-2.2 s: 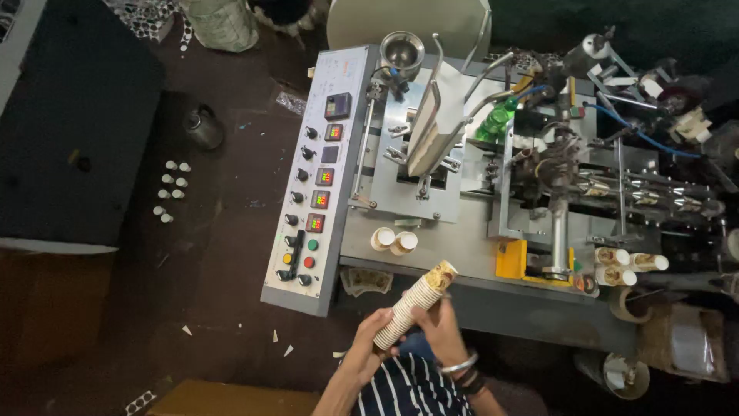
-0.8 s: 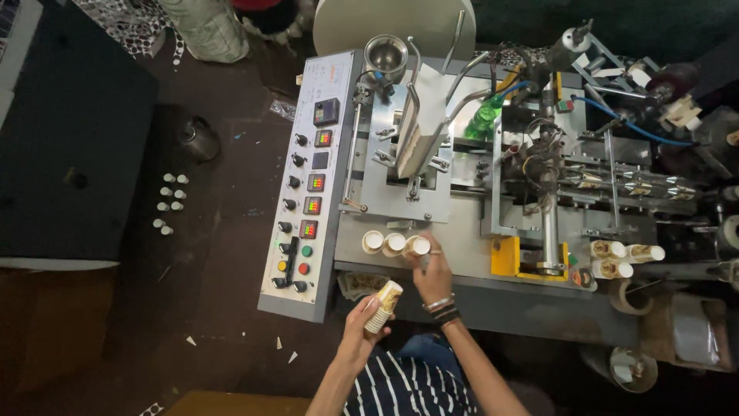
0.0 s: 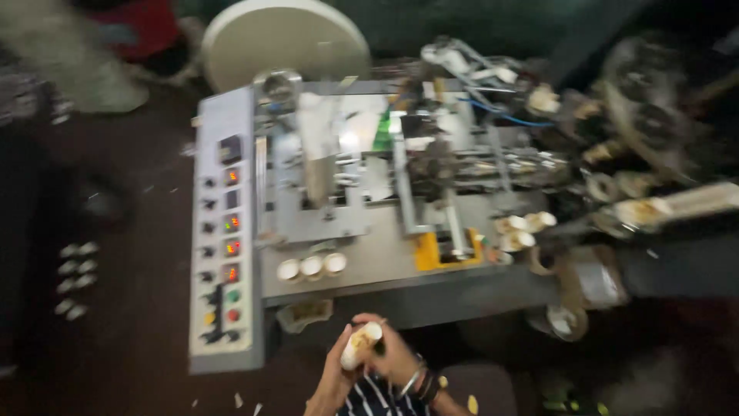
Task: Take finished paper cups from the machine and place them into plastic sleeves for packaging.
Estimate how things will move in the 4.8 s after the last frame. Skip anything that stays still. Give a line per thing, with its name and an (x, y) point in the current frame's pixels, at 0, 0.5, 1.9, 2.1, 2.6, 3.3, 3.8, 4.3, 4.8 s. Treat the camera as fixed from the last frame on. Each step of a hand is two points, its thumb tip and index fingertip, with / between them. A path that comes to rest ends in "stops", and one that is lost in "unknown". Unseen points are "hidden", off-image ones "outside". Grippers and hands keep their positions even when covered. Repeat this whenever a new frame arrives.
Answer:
stack of printed paper cups: (361, 346) (529, 288) (419, 309) (395, 308) (310, 354) (328, 347) (414, 323) (546, 251) hidden
tall stack of paper cups: (516, 242) (516, 242) (516, 242) (516, 242) (516, 242) (516, 242) (516, 242) (535, 248) (518, 289)
left hand: (346, 328)/(364, 330) (390, 336)/(393, 332) (384, 318)/(393, 311) (367, 318)/(380, 316) (297, 348)/(311, 342) (316, 342)/(330, 340) (385, 318)/(417, 322) (399, 326)/(402, 322) (395, 341)/(396, 336)
right hand: (358, 352)/(358, 316) (517, 284)/(532, 279) (425, 315)/(425, 282) (391, 325)/(390, 298) (345, 280)/(356, 256) (363, 273)/(376, 247) (412, 335)/(415, 304) (531, 249)/(548, 243) (505, 287)/(513, 285)

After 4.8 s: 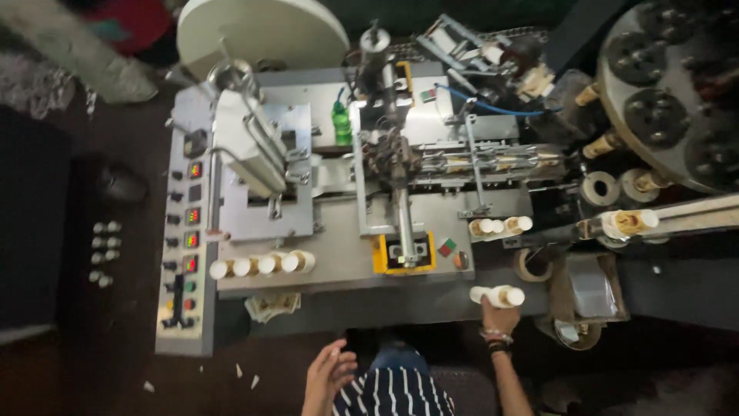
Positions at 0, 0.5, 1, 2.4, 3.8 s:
tall stack of paper cups: (498, 297) (404, 326) (330, 372) (284, 366) (333, 343)
left hand: (335, 350)/(343, 343) (335, 349)/(336, 323) (308, 352)/(298, 302) (262, 374)/(258, 343) (298, 343)/(315, 339)
right hand: (482, 295)/(494, 292) (379, 329)/(382, 312) (352, 349)/(337, 334) (304, 275)/(314, 247) (341, 317)/(357, 294)

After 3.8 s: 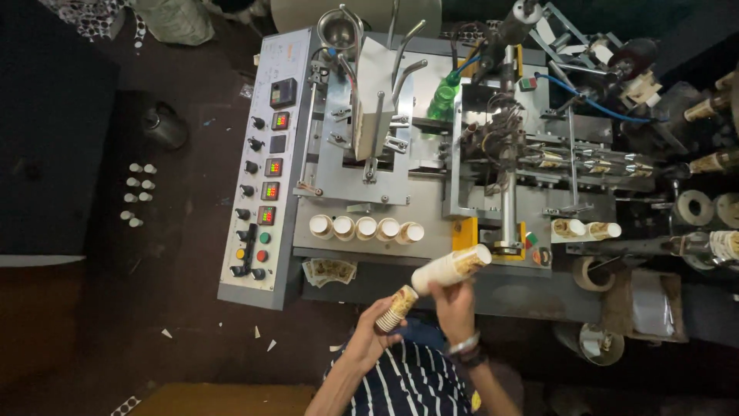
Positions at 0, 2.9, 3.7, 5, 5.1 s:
tall stack of paper cups: (396, 310) (544, 220) stops
short stack of paper cups: (451, 268) (407, 229) stops
bunch of clear plastic sleeves: (655, 306) (644, 298) (650, 300) (525, 311) (498, 322)
left hand: (386, 303)/(399, 302) (411, 326)/(415, 324) (367, 320)/(366, 317) (511, 328)/(500, 318) (484, 342)/(472, 330)
right hand: (431, 284)/(445, 264) (622, 300)/(628, 304) (646, 314)/(649, 314) (523, 296)/(520, 297) (506, 307)/(504, 305)

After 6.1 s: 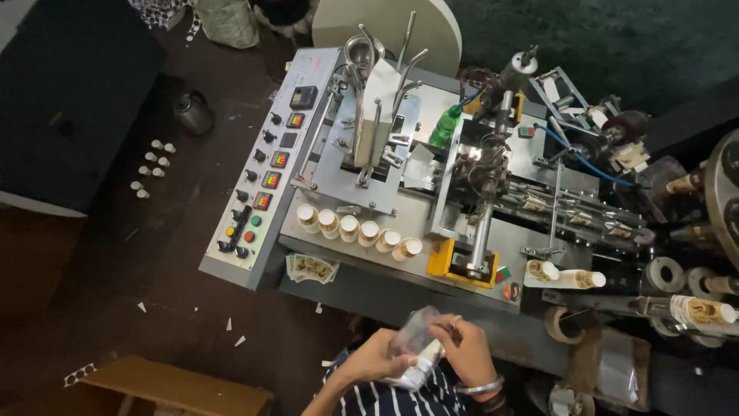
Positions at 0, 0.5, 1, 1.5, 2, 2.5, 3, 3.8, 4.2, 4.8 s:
short stack of paper cups: (408, 248) (408, 248) (408, 248) (408, 248) (408, 248) (389, 299) (360, 373) hidden hidden hidden
bunch of clear plastic sleeves: (416, 347) (399, 334) (355, 321) (370, 321) (371, 332) (374, 314) (344, 337) outside (332, 337) (387, 323)
left hand: (413, 362)/(413, 359) (411, 350)/(414, 350) (383, 324)/(389, 325) (394, 324)/(396, 318) (393, 345)/(397, 333) (385, 299)/(391, 293) (363, 335)/(368, 333) (260, 393)/(248, 390) (353, 334)/(354, 323) (408, 308)/(408, 311)
right hand: (433, 328)/(437, 318) (414, 326)/(411, 314) (472, 302)/(462, 298) (431, 310)/(426, 321) (416, 344)/(412, 341) (403, 275)/(406, 272) (396, 312)/(384, 318) (348, 334)/(344, 328) (368, 311)/(368, 306) (414, 305)/(409, 289)

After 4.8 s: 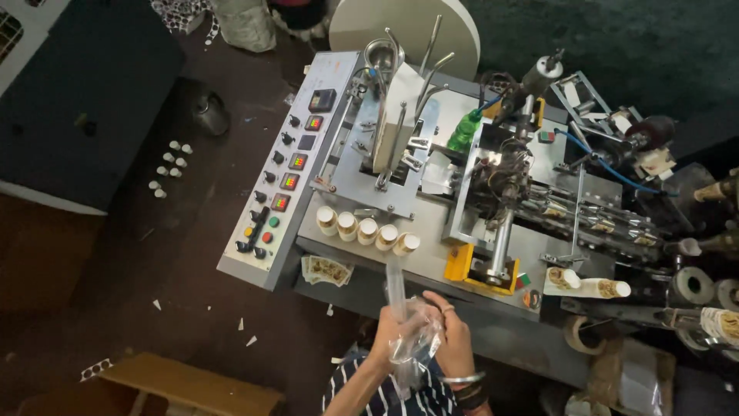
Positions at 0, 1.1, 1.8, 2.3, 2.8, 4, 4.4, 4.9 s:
short stack of paper cups: (406, 244) (404, 258) (385, 367) hidden hidden hidden hidden hidden
tall stack of paper cups: (605, 288) (605, 288) (605, 288) (605, 288) (600, 318) (454, 347) (426, 324) (402, 334)
bunch of clear plastic sleeves: (404, 329) (385, 288) (382, 328) (354, 348) (334, 363) (387, 315) (428, 290) (385, 362)
left hand: (425, 314)/(425, 317) (393, 271)/(393, 268) (400, 335)/(403, 336) unknown
right hand: (432, 311)/(427, 295) (413, 245)/(412, 241) (436, 312)/(422, 311) (535, 332)/(542, 326) (590, 304)/(611, 318) (429, 337)/(437, 326) (399, 395)/(388, 360) (417, 295)/(407, 285)

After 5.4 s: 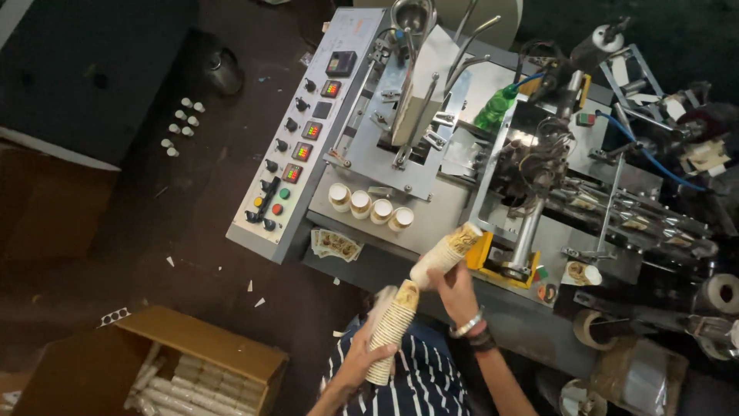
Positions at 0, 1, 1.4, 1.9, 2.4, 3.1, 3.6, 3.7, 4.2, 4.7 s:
tall stack of paper cups: (393, 332) (399, 308) (389, 303) (443, 293) (406, 294) (491, 315) (638, 275) (619, 267) (614, 280) (614, 280)
short stack of paper cups: (446, 255) (430, 220) stops
short stack of paper cups: hidden hidden hidden hidden (464, 235) (448, 223) stops
bunch of clear plastic sleeves: (376, 318) (377, 295) (361, 293) (393, 294) (377, 304) (412, 296) (415, 282) (417, 283) (432, 326) (413, 315)
left hand: (395, 349)/(394, 313) (394, 316)/(404, 290) (380, 309)/(390, 286) (405, 294)/(418, 298) (387, 288)/(405, 293) (421, 304)/(432, 299) (425, 293)/(425, 296) (424, 296)/(424, 300) (446, 335)/(444, 327) (431, 307)/(437, 305)
right hand: (428, 273)/(429, 257) (453, 240)/(467, 221) (427, 249)/(447, 229) (454, 289)/(469, 268) (450, 243)/(471, 233) (467, 321)/(488, 297) (609, 266)/(641, 269) (593, 264)/(633, 266) (476, 298)/(483, 285) (461, 294)/(445, 288)

